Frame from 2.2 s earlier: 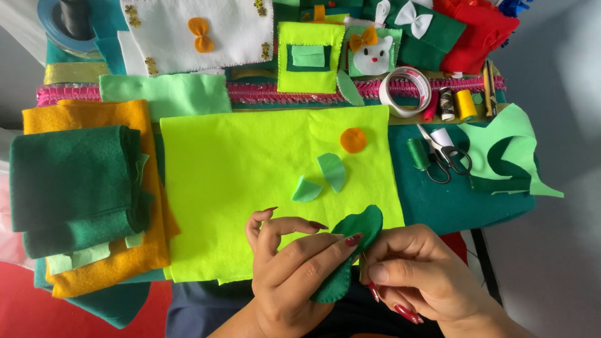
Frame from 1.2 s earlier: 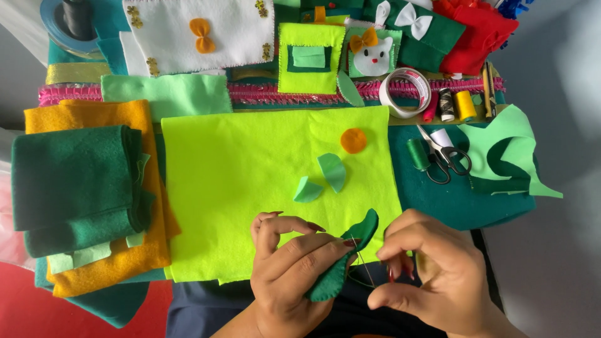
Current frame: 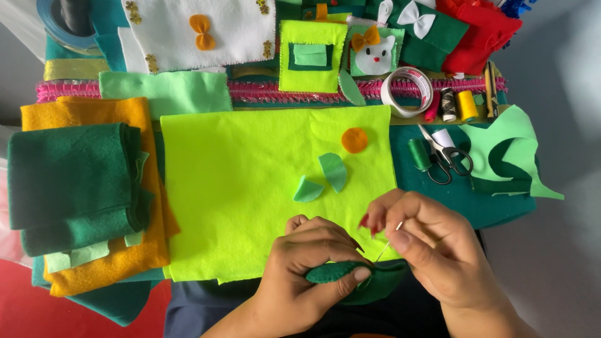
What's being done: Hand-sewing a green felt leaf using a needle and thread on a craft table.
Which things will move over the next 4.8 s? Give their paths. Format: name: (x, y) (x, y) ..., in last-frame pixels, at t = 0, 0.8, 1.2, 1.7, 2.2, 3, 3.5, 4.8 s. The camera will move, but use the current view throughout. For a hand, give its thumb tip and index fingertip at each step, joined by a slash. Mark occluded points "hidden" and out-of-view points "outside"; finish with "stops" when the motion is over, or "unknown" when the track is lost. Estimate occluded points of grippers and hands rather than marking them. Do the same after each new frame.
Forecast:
dark green felt leaf shape: (362, 281) (361, 287) (358, 287) (351, 283) (350, 281) (347, 255) (334, 241) (336, 248)
sewing needle: (390, 241) (376, 266) (371, 263) (363, 247) (368, 244) (448, 208) (356, 248) (361, 257)
left hand: (372, 273)/(364, 272) (366, 269)/(367, 266) (366, 268)/(366, 265) (357, 256)/(354, 255) (356, 257)/(349, 260) (353, 239)/(346, 242) (342, 233)/(341, 226) (339, 239)/(341, 239)
right hand: (394, 235)/(388, 237) (394, 253)/(376, 252) (386, 252)/(371, 251) (370, 242)/(366, 237) (373, 240)/(361, 243) (447, 208)/(442, 211) (369, 250)/(360, 251) (362, 262)/(386, 250)

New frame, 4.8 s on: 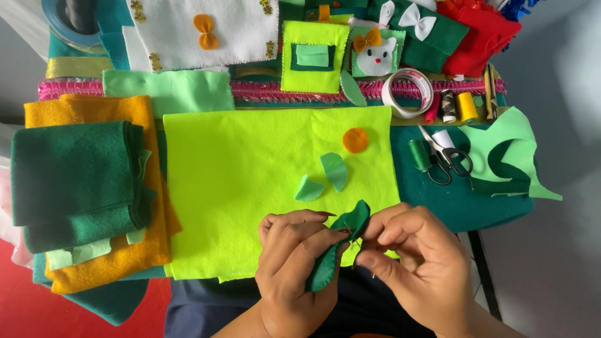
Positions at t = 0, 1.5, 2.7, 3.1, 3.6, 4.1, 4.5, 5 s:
dark green felt leaf shape: (338, 244) (359, 266) (359, 263) (361, 268) (362, 270) (363, 274) stops
sewing needle: (362, 254) (373, 247) (373, 247) (370, 249) (366, 248) (372, 243) stops
left hand: (341, 236)/(343, 235) (359, 250)/(359, 250) stops
right hand: (363, 259)/(387, 247) (389, 245)/(382, 238) (388, 238)/(378, 237) (388, 240)/(377, 241) (373, 240)/(364, 245) (389, 231)/(373, 236) (385, 235)/(371, 237) (383, 235)/(369, 237)

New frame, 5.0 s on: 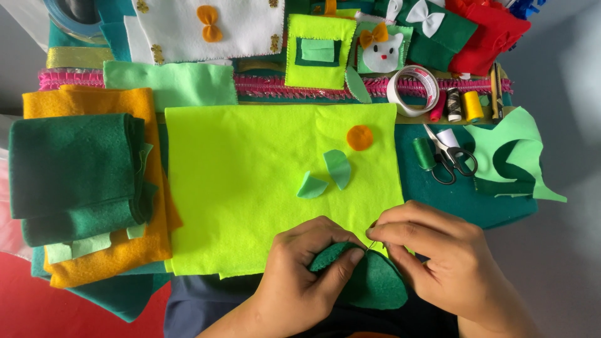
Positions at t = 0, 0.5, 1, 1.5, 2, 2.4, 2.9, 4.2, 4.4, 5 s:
dark green felt leaf shape: (362, 276) (362, 275) (361, 278) (364, 276) (362, 247) (349, 231) (339, 238) (340, 241) (341, 242) (348, 242)
sewing needle: (372, 244) (371, 246) (394, 231) (419, 214) (422, 199) (404, 224) (356, 236) (360, 241) (360, 240) (364, 245)
left hand: (360, 250)/(360, 249) (360, 249)/(359, 247) (360, 249)/(359, 246) (364, 249)/(364, 243) (352, 236)/(358, 231) (347, 221)/(348, 213) (349, 227)/(348, 232) (346, 230)/(344, 234) stops
right hand: (385, 235)/(371, 237) (392, 245)/(378, 239) (369, 269)/(373, 255) (413, 221)/(412, 224) (418, 203)/(424, 206) (396, 232)/(395, 236) (361, 237)/(364, 249) (367, 252)/(361, 264) (366, 252)/(361, 260) (359, 289)/(401, 235)

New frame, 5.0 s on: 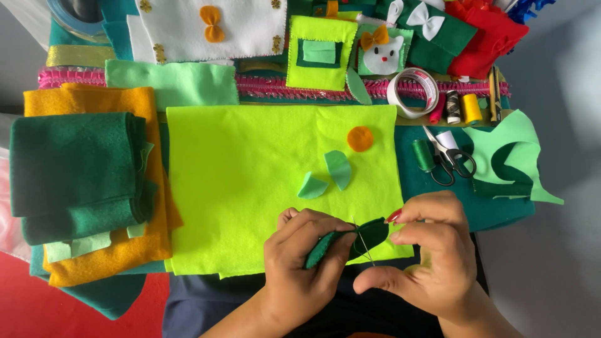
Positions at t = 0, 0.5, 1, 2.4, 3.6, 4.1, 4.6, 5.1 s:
dark green felt leaf shape: (348, 241) (355, 263) (363, 282) (370, 313) (387, 334) (345, 238) (359, 264) (340, 228)
sewing needle: (364, 244) (375, 221) hidden hidden hidden hidden hidden (381, 206)
black-handled scissors: (447, 157) (447, 157) (447, 157) (470, 266) outside (412, 202) (416, 213) (416, 213)
left hand: (349, 232)/(349, 233) (367, 260)/(365, 257) (362, 259)/(353, 215) (371, 309)/(392, 269) (390, 328)/(420, 283) (340, 235)/(341, 193) (352, 262)/(369, 212) (334, 208)/(339, 206)
right hand: (359, 289)/(401, 235) (372, 217)/(376, 224) (409, 163)/(412, 160) (456, 275)/(435, 249) (426, 337)/(456, 330) (407, 199)/(407, 187) (361, 189)/(344, 196) (374, 213)/(358, 221)

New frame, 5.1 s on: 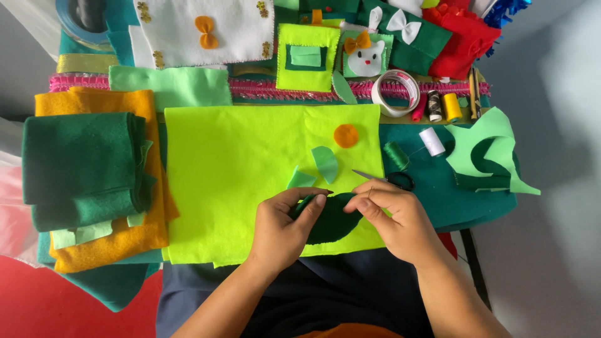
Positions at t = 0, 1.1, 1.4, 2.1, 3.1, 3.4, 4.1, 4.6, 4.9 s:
dark green felt leaf shape: (328, 217) (337, 215) (345, 207) (327, 205) stops
sewing needle: (364, 195) (384, 175) (395, 176) (390, 177) (301, 221) (299, 217) (322, 227) (324, 212) (327, 230)
left hand: (322, 199)/(327, 197) (301, 184)/(323, 184) (314, 202)/(323, 200) (320, 215)/(305, 162) (299, 211)/(321, 225) (285, 203)/(310, 206) (316, 215)/(330, 202) (317, 211)/(323, 191) (320, 214)/(329, 206)
right hand: (358, 201)/(344, 210) (369, 184)/(354, 194) (387, 185)/(370, 198) (377, 186)/(360, 197) (376, 229)/(381, 250) (516, 177)/(523, 155) (329, 232)/(328, 234) (392, 194)/(390, 194) (501, 157)/(583, 150)

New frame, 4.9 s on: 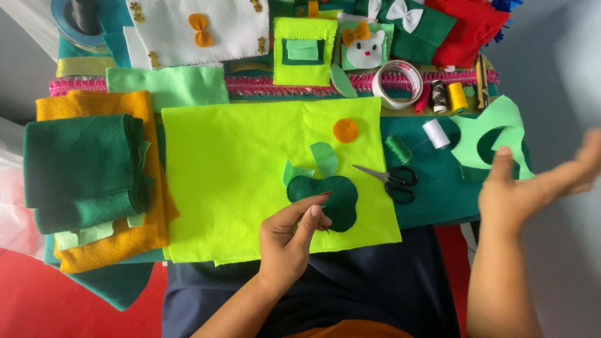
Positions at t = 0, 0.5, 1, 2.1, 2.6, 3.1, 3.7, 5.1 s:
sewing needle: (325, 226) (331, 212) hidden (351, 247) (351, 240) (352, 233) (355, 198) (362, 217)
green thread spool: (398, 148) (399, 149) (492, 136) (356, 215) (348, 210) (341, 203) (361, 186) (314, 130)
left hand: (317, 211)/(327, 202) (324, 219)/(331, 212) (316, 218)/(323, 205) (346, 235)/(350, 250) (349, 234)/(350, 236) (345, 226)/(346, 232) (348, 193)/(353, 209) (358, 227)/(355, 227)
right hand: (505, 147)/(595, 136) (393, 160)/(408, 151) (505, 141)/(473, 138) (356, 218)/(362, 204) (359, 220)/(353, 214) (399, 201)/(394, 193) (393, 186)/(388, 189) (368, 219)/(376, 225)

